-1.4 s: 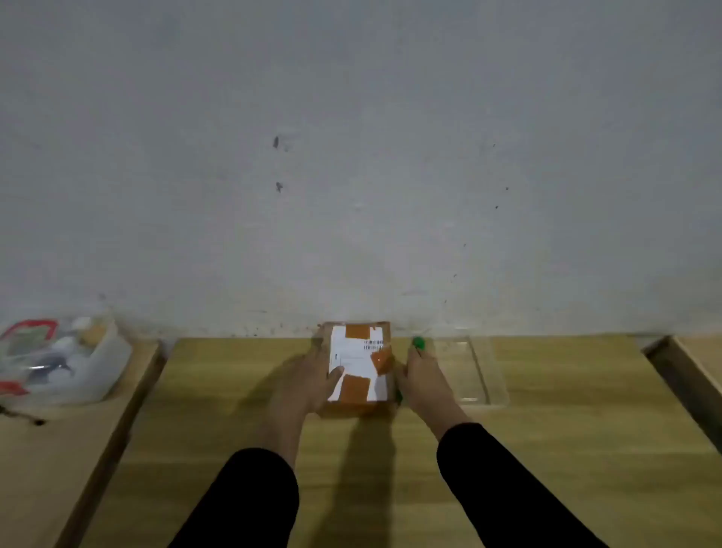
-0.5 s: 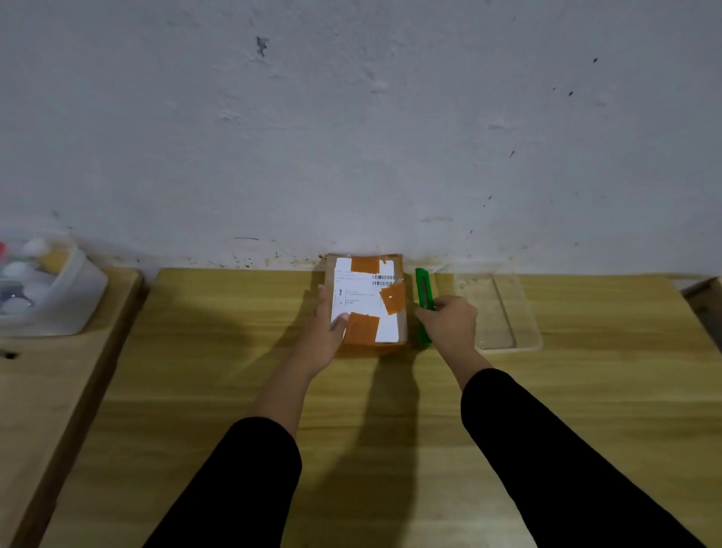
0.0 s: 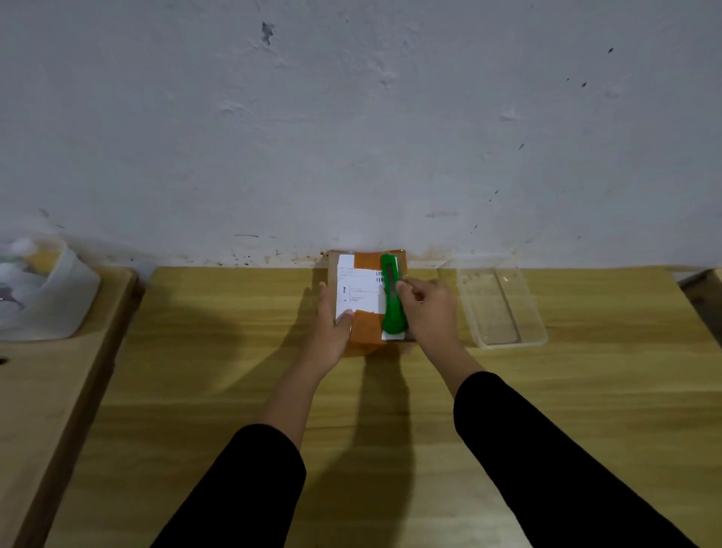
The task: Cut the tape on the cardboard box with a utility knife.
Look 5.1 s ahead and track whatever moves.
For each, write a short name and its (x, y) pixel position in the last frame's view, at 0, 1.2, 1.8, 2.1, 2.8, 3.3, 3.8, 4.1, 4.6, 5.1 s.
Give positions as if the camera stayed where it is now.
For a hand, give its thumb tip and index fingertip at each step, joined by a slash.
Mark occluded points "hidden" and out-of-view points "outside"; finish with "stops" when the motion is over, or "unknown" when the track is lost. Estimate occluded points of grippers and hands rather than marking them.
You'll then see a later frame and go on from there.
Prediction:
cardboard box with white label: (368, 298) (370, 452) (358, 412) (359, 404) (355, 405) stops
green utility knife: (391, 294) (416, 415) (441, 381) (442, 375) (426, 375) (417, 365) (420, 374) (434, 389) (452, 427) (424, 384)
left hand: (352, 309)/(324, 279) (365, 478)/(316, 426) (325, 418)/(269, 401) (310, 389)/(271, 363) (322, 403)/(277, 374) (319, 403)/(275, 374) (315, 402)/(273, 376) stops
right hand: (400, 284)/(402, 282) (415, 431)/(433, 397) (440, 406)/(434, 376) (446, 396)/(445, 362) (436, 389)/(431, 353) (430, 379)/(422, 342) (438, 386)/(416, 358) (455, 402)/(428, 377) (475, 441)/(446, 407) (441, 397)/(422, 365)

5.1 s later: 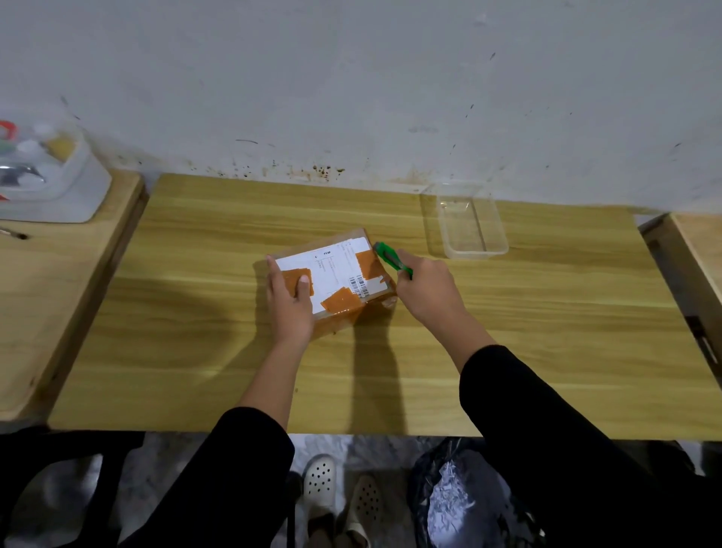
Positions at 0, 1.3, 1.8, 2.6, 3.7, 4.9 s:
cardboard box with white label: (331, 280) (354, 288) (380, 298) (382, 295) (389, 304) (376, 284)
green utility knife: (394, 260) (435, 272) (442, 279) (439, 293) (475, 300) (443, 286)
left hand: (301, 274)/(265, 253) (334, 300)/(288, 272) (378, 323)/(339, 276) (380, 315)/(336, 274) (386, 331)/(387, 285) (401, 311)/(371, 270)
right hand: (406, 267)/(394, 247) (448, 287)/(428, 265) (454, 291)/(443, 266) (459, 305)/(449, 313) (489, 317)/(476, 291) (457, 303)/(447, 290)

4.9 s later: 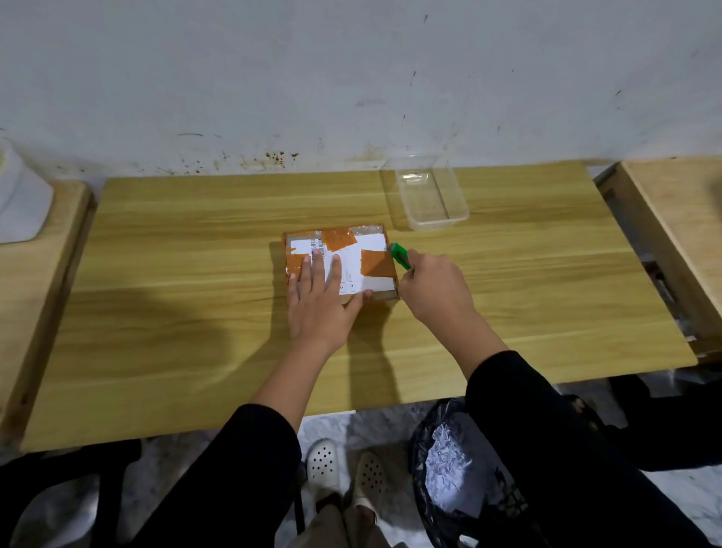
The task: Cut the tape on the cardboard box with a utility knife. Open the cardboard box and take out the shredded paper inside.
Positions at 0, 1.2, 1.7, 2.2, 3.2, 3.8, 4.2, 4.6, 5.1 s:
cardboard box with white label: (340, 264) (339, 265) (340, 266) (339, 266) (297, 256) (291, 237) (290, 228) (293, 242) (275, 267)
green utility knife: (403, 258) (402, 252) (399, 252) (404, 274) (387, 258) (372, 196) stops
left hand: (367, 288)/(334, 251) (365, 288)/(333, 251) (364, 288)/(332, 251) (367, 285)/(332, 251) (259, 250)/(226, 230) (249, 212)/(226, 201) (277, 250)/(256, 236) (251, 257)/(231, 240) (256, 282)/(226, 270)
right hand: (418, 272)/(409, 261) (410, 262)/(406, 237) (410, 262)/(407, 239) (422, 287)/(413, 286) (386, 253)/(390, 233) (372, 199)/(381, 179) (323, 170)/(318, 156) (338, 211)/(331, 205) (327, 277)/(330, 266)

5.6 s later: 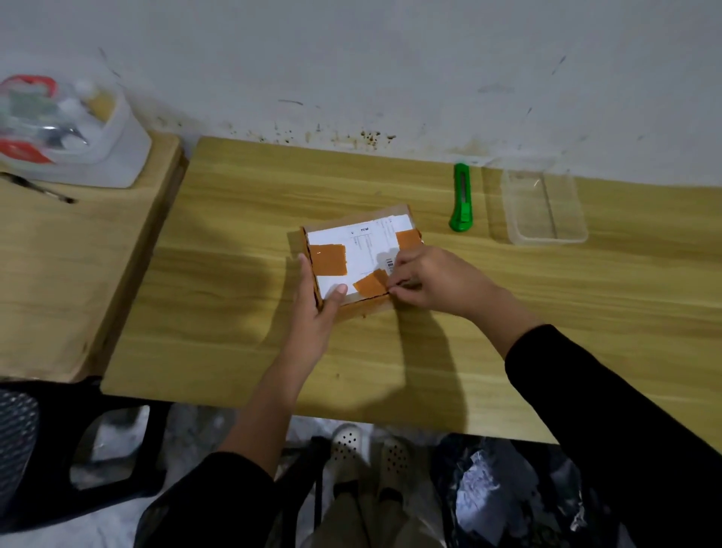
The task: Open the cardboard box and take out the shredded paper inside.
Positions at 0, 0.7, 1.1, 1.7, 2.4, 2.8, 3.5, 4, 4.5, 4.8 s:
cardboard box with white label: (363, 260) (363, 259) (371, 249) (375, 269) (383, 282) stops
bunch of white shredded paper: hidden (374, 266) (374, 266) (374, 266) (374, 266) (383, 291) (380, 297) (381, 299) (383, 293) (386, 286)
left hand: (344, 283)/(303, 249) (349, 297)/(308, 256) (325, 179)/(310, 151) (351, 194)/(329, 157) (348, 236)/(328, 196) (373, 323)/(373, 248) (373, 321)/(375, 261) (375, 328)/(375, 268) (379, 302)/(375, 257) (360, 296)/(380, 242)
right hand: (393, 287)/(389, 287) (396, 272)/(397, 276) (392, 152)/(385, 152) (424, 182)/(443, 156) (427, 214)/(441, 190) (378, 331)/(391, 253) (376, 317)/(378, 259) (374, 318)/(379, 261) (386, 305)/(382, 251) (392, 305)/(389, 241)

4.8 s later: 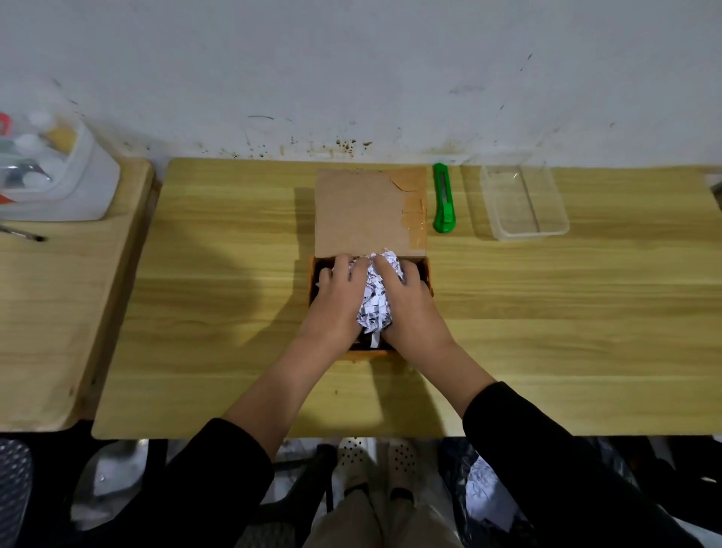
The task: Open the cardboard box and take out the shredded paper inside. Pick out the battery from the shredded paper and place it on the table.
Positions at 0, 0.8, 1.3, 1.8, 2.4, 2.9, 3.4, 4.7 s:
cardboard box with white label: (370, 294) (370, 294) (370, 294) (370, 294) (370, 294) (381, 294) (397, 297) (397, 297)
bunch of white shredded paper: (376, 297) (539, 324) (518, 323) (513, 320) (533, 323) (533, 323) (533, 323) (553, 324)
single white paper strip: hidden (353, 289) (353, 289) (353, 289) (352, 289) (351, 288) (385, 281) hidden
left hand: (351, 311)/(365, 254) (546, 357)/(544, 286) (505, 324)/(506, 271) (513, 326)/(508, 281) (379, 288)/(368, 272) (327, 295)/(312, 268) (330, 294)/(315, 266) (493, 324)/(481, 286)
right hand: (384, 317)/(374, 253) (536, 348)/(542, 281) (549, 351)/(563, 290) (553, 330)/(553, 297) (425, 291)/(411, 276) (362, 285)/(353, 280) (398, 281)/(391, 282) (590, 311)/(576, 289)

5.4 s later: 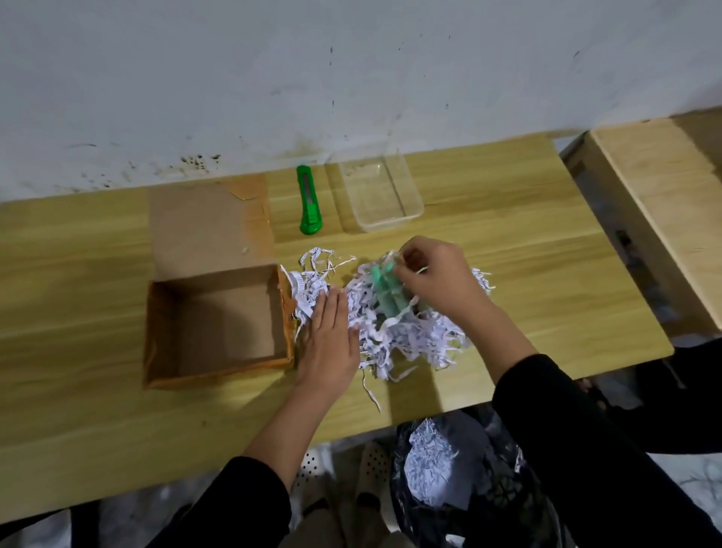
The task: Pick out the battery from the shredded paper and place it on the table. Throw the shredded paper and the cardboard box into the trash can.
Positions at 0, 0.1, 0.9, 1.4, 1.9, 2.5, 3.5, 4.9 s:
bunch of white shredded paper: (384, 319) (384, 319) (384, 319) (384, 319) (384, 319) (384, 319) (393, 312) (381, 295)
green battery pack: (389, 288) (405, 262) (441, 216) stops
green battery pack: (396, 290) (396, 290) (396, 290) (396, 290) (410, 264) (407, 280) (459, 238) (460, 239)
left hand: (353, 319)/(339, 284) (348, 322)/(334, 287) (331, 322)/(322, 287) (331, 321)/(322, 288) (335, 319)/(325, 286) (334, 318)/(326, 285) (335, 304)/(320, 270) (361, 336)/(353, 277)
right hand: (393, 267)/(396, 265) (426, 238)/(424, 228) (451, 226)/(451, 234) (411, 263)/(409, 256) (398, 275)/(407, 245) (407, 290)/(414, 267) (465, 246)/(477, 238) (387, 326)/(359, 257)

